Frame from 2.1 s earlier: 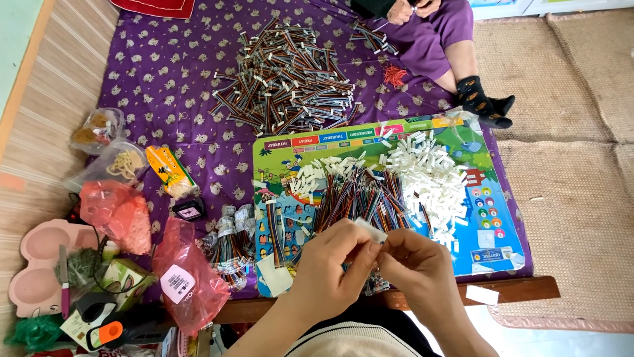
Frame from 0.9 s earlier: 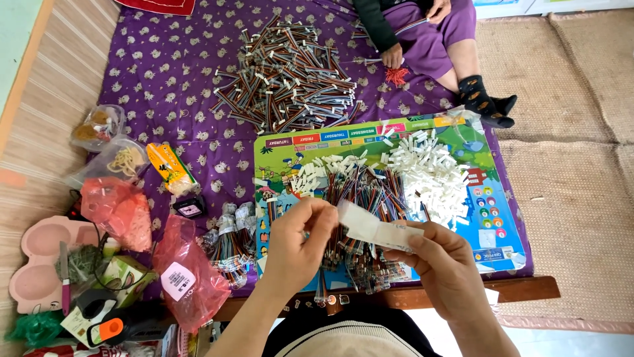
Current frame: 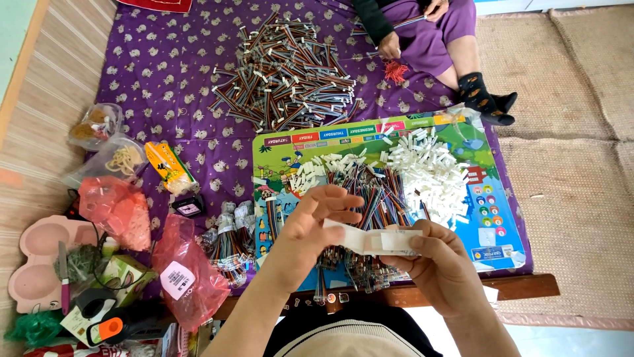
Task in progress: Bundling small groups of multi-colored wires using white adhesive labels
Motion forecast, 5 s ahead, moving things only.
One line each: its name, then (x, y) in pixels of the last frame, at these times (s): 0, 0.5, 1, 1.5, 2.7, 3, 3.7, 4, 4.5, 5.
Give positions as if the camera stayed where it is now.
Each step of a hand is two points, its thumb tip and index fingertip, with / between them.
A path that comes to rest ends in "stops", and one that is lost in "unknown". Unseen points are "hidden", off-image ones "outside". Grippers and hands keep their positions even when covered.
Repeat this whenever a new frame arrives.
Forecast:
beige adhesive bandage strip: (384, 241) (392, 247) (389, 252) (385, 250) (385, 238) (386, 236) (311, 188) (282, 201) (298, 206) (297, 231)
white paper bandage wrapper: (371, 240) (380, 250) (384, 253) (378, 250) (377, 241) (384, 238) (328, 209) (273, 201) stops
left hand: (342, 228)/(348, 201) (369, 256)/(375, 248) (360, 261)/(371, 241) (353, 255)/(362, 237) (376, 247)/(364, 222) (373, 242)/(370, 232) (300, 208)/(298, 210) (278, 208)/(276, 213) (302, 219)/(299, 221) (302, 241)/(301, 240)
right hand: (411, 240)/(421, 244) (410, 242)/(416, 248) (420, 243)/(427, 247) (420, 240)/(424, 241) (420, 235)/(415, 229) (418, 235)/(409, 227) (346, 205)/(339, 206) (301, 193)/(302, 199) (302, 214)/(296, 195) (308, 219)/(299, 218)

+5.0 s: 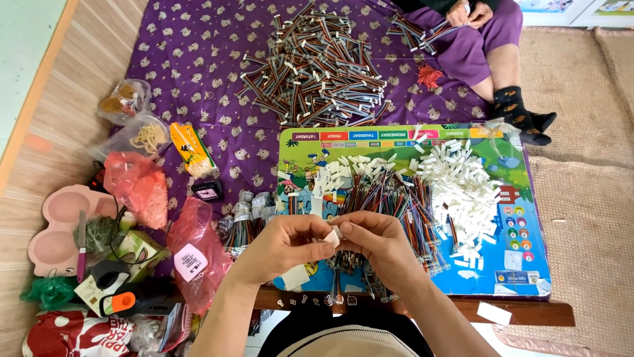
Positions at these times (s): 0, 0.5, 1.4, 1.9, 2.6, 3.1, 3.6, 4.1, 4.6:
beige adhesive bandage strip: (332, 237) (331, 235) (305, 212) (397, 246) (384, 238) (392, 218) (393, 217) (393, 219) (402, 213)
left hand: (338, 248)/(336, 247) (330, 249)/(332, 244) (297, 232)/(303, 222) (384, 260)/(396, 240) (375, 250)/(386, 229) (377, 239)/(386, 226) (377, 244)/(387, 226) (380, 249)/(383, 228) (381, 262)/(370, 235)
right hand: (343, 225)/(332, 222) (339, 223)/(325, 224) (331, 206)/(322, 211) (443, 254)/(382, 242) (395, 223)/(377, 219) (388, 228)/(373, 207) (386, 226)/(373, 208) (384, 224)/(378, 213) (404, 214)/(398, 203)

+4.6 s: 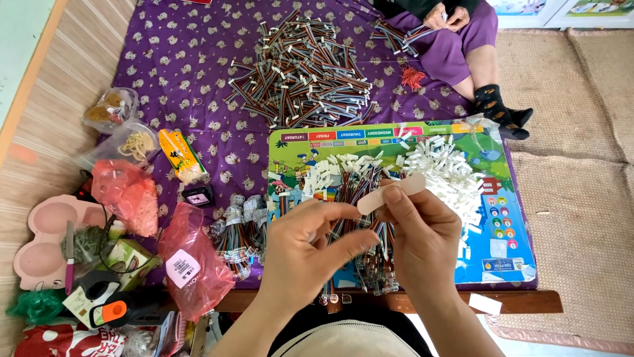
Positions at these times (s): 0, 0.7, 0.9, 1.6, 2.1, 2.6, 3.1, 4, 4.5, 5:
beige adhesive bandage strip: (390, 194) (379, 199) (372, 207) (381, 212) (381, 215) (366, 219) (361, 239) (361, 245) (363, 261) (376, 263)
left hand: (371, 237)/(360, 214) (369, 230)/(367, 242) (369, 232)/(365, 248) (375, 241)/(378, 245) (372, 245)/(366, 186) (382, 229)/(383, 195) (369, 217)/(355, 235) (366, 220)/(357, 238) (355, 226)/(339, 247) (384, 245)/(378, 246)
right hand: (392, 195)/(386, 185) (369, 207)/(365, 199) (363, 218)/(359, 207) (373, 223)/(372, 208) (372, 231)/(370, 219) (371, 232)/(383, 249) (362, 261)/(380, 255) (366, 268)/(391, 272) (359, 283)/(408, 281) (363, 274)/(387, 275)

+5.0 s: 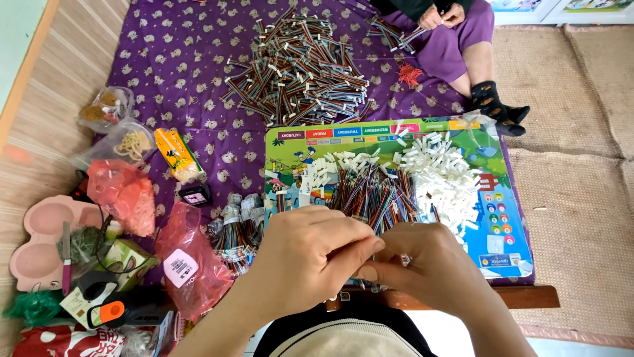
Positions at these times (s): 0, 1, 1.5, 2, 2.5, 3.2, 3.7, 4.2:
beige adhesive bandage strip: (371, 260) (384, 255) (382, 259) (374, 261) (367, 263) (390, 256) hidden hidden
left hand: (379, 242)/(373, 242) (384, 285)/(384, 244) (383, 275)/(383, 249) (376, 258)/(369, 257) (360, 235)/(358, 235) (384, 278)/(385, 266) (378, 252)/(404, 244) (382, 252)/(391, 235)
right hand: (359, 271)/(383, 272) (374, 246)/(371, 242) (365, 250)/(362, 240) (369, 251)/(355, 237) (364, 286)/(348, 232) (369, 255)/(366, 241) (375, 239)/(370, 236) (363, 246)/(360, 223)

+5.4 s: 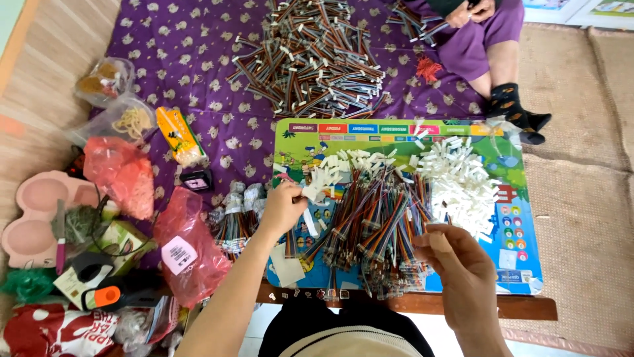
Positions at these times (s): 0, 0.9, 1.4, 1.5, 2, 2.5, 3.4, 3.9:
beige adhesive bandage strip: (438, 242) (417, 239) (408, 237) (409, 238) (411, 244) (417, 245) (359, 249) (345, 227)
white paper bandage wrapper: (313, 191) (375, 264) (398, 286) (399, 287) (400, 292) (401, 293) (366, 277) (350, 263)
left hand: (307, 203)/(311, 201) (370, 268)/(385, 244) (307, 214)/(314, 195) (309, 222)/(317, 200) (312, 228)/(318, 202) (315, 229)/(312, 224) (359, 305)/(366, 292) (316, 309)/(313, 286)
right hand: (430, 239)/(426, 230) (380, 227)/(373, 250) (407, 234)/(395, 243) (409, 234)/(397, 244) (410, 239)/(398, 248) (416, 239)/(401, 249) (359, 245)/(358, 255) (345, 221)/(330, 236)

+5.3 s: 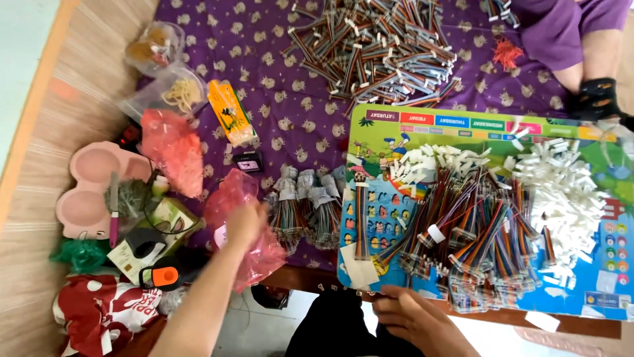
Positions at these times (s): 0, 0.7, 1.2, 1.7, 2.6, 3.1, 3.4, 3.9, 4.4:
beige adhesive bandage strip: hidden hidden hidden (428, 244) (399, 257) (516, 296) (550, 302) hidden hidden
small white backing paper tab: (436, 233) (430, 231) (426, 229) (414, 234) hidden hidden hidden hidden hidden
left hand: (268, 208)/(265, 216) (248, 190)/(249, 193) (253, 205)/(253, 201) (250, 194)/(255, 183) (240, 192)/(246, 194) (276, 198)/(278, 197) (345, 221)/(345, 218) (371, 235)/(371, 211) (377, 235)/(372, 205)
right hand: (405, 289)/(383, 290) (433, 236)/(428, 225) (436, 235)/(435, 228) (425, 243)/(424, 232) (392, 252)/(391, 247) (510, 285)/(510, 279) (539, 291)/(542, 281) (428, 175)/(425, 157) (589, 305)/(587, 320)

